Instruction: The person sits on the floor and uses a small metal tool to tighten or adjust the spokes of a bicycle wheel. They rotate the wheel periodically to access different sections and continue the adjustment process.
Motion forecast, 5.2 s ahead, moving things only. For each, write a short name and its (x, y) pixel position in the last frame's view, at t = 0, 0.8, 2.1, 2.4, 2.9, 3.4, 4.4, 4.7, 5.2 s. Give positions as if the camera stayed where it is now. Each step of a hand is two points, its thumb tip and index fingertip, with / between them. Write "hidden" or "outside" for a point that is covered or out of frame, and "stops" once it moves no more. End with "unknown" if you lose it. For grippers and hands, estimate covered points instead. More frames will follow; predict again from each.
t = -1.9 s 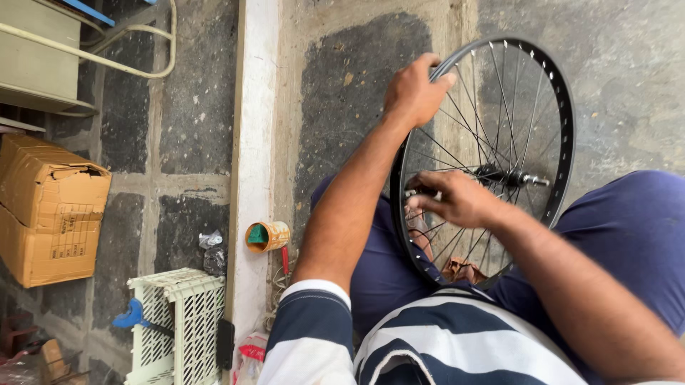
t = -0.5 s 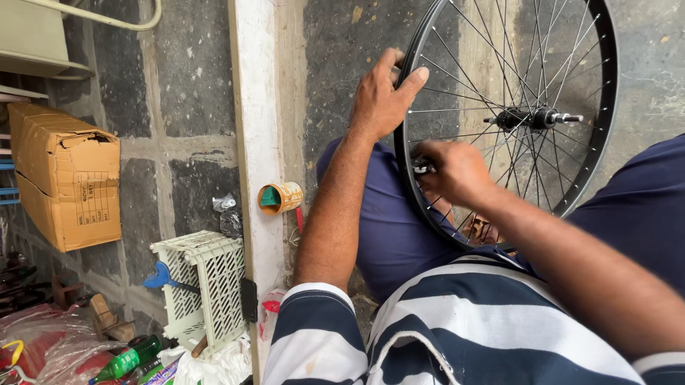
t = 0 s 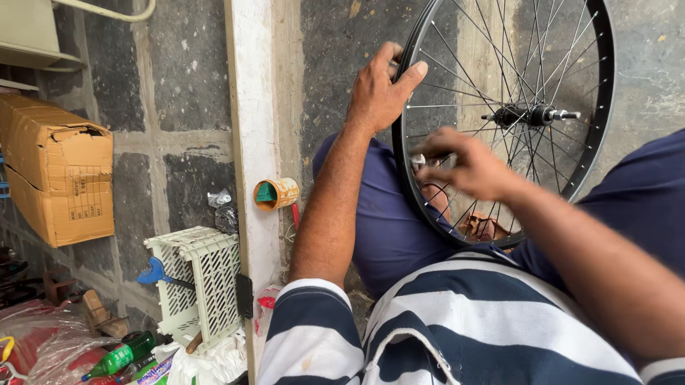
black spoked bicycle wheel: (507, 113) (502, 113) (492, 110) (489, 112) (488, 108) (490, 113) (496, 108) (497, 104) (503, 105)
small round metal spoke wrench: (420, 161) (417, 160) (413, 148) (412, 143) (412, 147) (408, 151) (421, 175) (446, 160) (413, 155)
left hand: (423, 64)/(406, 61) (426, 66)/(408, 59) (418, 63)/(396, 28) (421, 64)/(397, 27) (421, 60)/(399, 24) (411, 45)/(405, 36) (420, 61)/(408, 31) (422, 63)/(402, 21) (423, 66)/(409, 26)
right hand: (420, 177)/(412, 154) (420, 168)/(429, 157) (403, 148)/(406, 138) (410, 155)/(418, 131) (413, 149)/(412, 130) (417, 161)/(414, 150) (424, 191)/(423, 183) (428, 179)/(427, 165) (418, 164)/(421, 159)

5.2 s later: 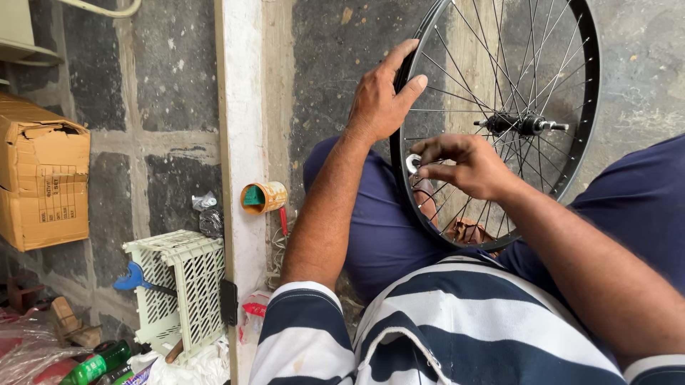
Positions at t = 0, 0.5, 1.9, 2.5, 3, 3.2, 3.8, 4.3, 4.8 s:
left hand: (424, 80)/(412, 42) (428, 76)/(414, 39) (445, 34)/(431, 8) (421, 78)/(411, 48) (423, 81)/(414, 52) (423, 82)/(413, 52) (426, 80)/(416, 52) (429, 80)/(418, 49) (434, 67)/(424, 40)
right hand: (418, 172)/(420, 168) (413, 175)/(410, 152) (417, 179)/(415, 165) (406, 152)/(406, 147) (414, 168)/(424, 149) (411, 175)/(408, 145) (415, 177)/(417, 169) (408, 168)/(409, 141) (413, 163)/(416, 143)

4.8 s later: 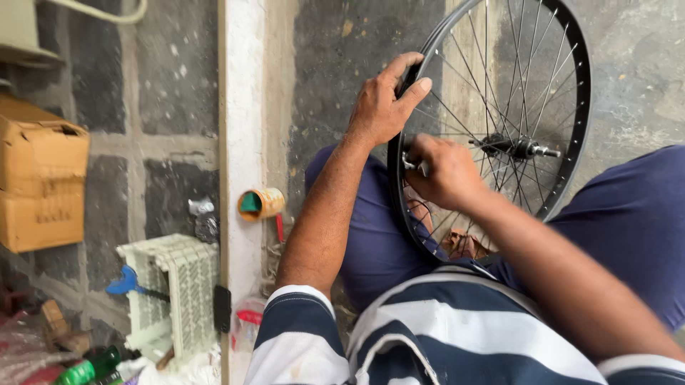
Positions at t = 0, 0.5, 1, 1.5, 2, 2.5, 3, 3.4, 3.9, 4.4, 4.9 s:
black spoked bicycle wheel: (492, 137) (482, 140) (479, 139) (480, 143) (495, 169) (505, 174) (494, 193) (489, 198) (474, 191) (466, 171) (479, 167)
small round metal spoke wrench: (410, 163) (433, 150) (405, 162) (407, 165) (426, 178) (461, 186) (467, 203) (458, 199) (437, 185) (398, 198) (391, 202)
left hand: (427, 83)/(418, 58) (417, 95)/(407, 61) (414, 96)/(401, 66) (417, 93)/(407, 66) (439, 116)/(424, 80) (337, 155)/(343, 154) (374, 168)/(384, 168) (360, 167)/(369, 164) (267, 143)/(264, 128) (398, 96)/(368, 68) (393, 102)/(382, 83)
right hand: (409, 174)/(411, 155) (429, 167)/(438, 152) (413, 169)/(410, 164) (404, 176)/(403, 156) (421, 186)/(422, 171) (432, 188)/(441, 179) (434, 213)/(451, 203) (428, 203)/(443, 192) (411, 194)/(423, 180) (404, 211)/(405, 205) (400, 203)/(394, 194)

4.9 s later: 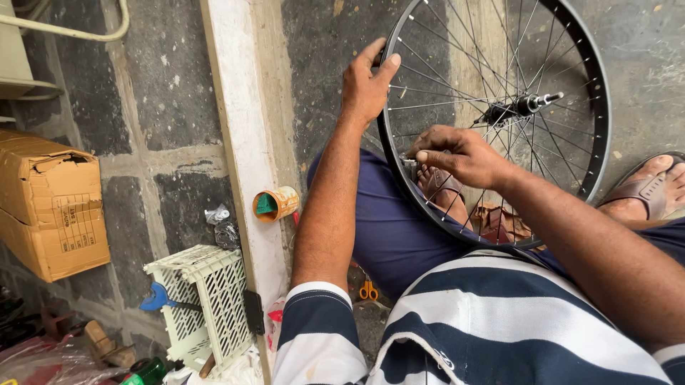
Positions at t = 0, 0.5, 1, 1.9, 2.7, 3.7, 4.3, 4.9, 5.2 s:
black spoked bicycle wheel: (497, 113) (494, 116) (486, 121) (483, 122) (498, 119) (492, 124) (491, 121) (490, 119) (493, 115)
small round metal spoke wrench: (409, 161) (408, 160) (408, 160) (414, 172) (411, 141) (403, 154) stops
left hand: (398, 57)/(384, 40) (401, 55)/(386, 35) (364, 187)/(396, 187) (366, 70)/(349, 51) (414, 64)/(407, 50) (413, 66)/(405, 65) (411, 56)/(403, 62) (412, 54)/(404, 60) (411, 51)/(406, 71)
right hand: (419, 160)/(412, 153) (410, 178)/(400, 148) (411, 158)/(412, 158) (420, 170)/(415, 164) (417, 155)/(416, 142) (401, 173)/(398, 143) (404, 164)/(413, 141) (409, 167)/(405, 149) (405, 170)/(399, 154)

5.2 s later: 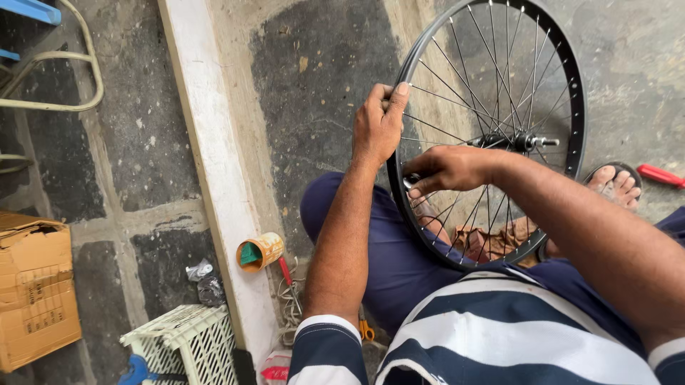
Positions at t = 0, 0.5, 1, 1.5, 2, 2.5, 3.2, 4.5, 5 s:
small round metal spoke wrench: (412, 184) (412, 182) (412, 180) (412, 178) (412, 187) (418, 189) (456, 189) (413, 184) (415, 186)
left hand: (404, 87)/(400, 104) (405, 89)/(396, 103) (404, 88)/(399, 103) (409, 81)/(399, 97) (411, 83)/(404, 95) (415, 85)/(404, 64) (414, 95)/(407, 95) (412, 100)/(407, 102) (412, 99)/(405, 100)
right hand: (412, 199)/(403, 182) (411, 189)/(401, 169) (405, 186)/(404, 178) (416, 197)/(406, 176) (408, 184)/(409, 167) (413, 207)/(408, 184) (440, 201)/(436, 189) (422, 195)/(420, 183) (420, 194)/(427, 182)

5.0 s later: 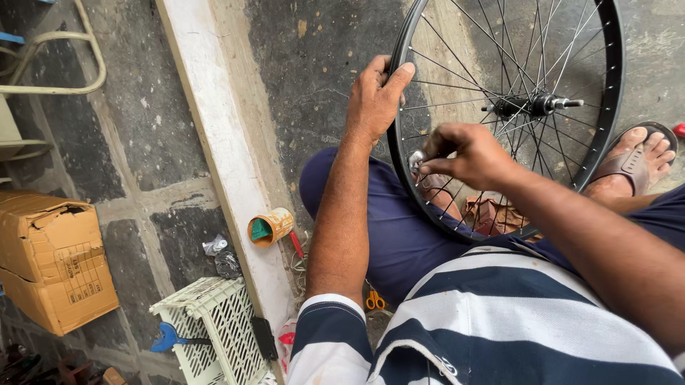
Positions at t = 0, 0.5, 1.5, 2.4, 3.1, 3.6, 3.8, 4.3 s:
small round metal spoke wrench: (417, 161) (419, 164) (416, 164) (421, 158) (424, 159) (421, 160) (418, 157) (449, 159)
left hand: (412, 66)/(405, 67) (414, 66)/(408, 70) (414, 64)/(404, 69) (420, 61)/(408, 66) (417, 52)/(411, 66) (415, 45)/(412, 65) (413, 28)/(405, 26) (401, 66)/(398, 55)
right hand: (423, 169)/(430, 157) (418, 175)/(411, 148) (421, 165)/(419, 156) (428, 176)/(438, 155) (427, 177)/(431, 160) (430, 161)/(417, 143) (420, 169)/(419, 149) (443, 177)/(438, 159)

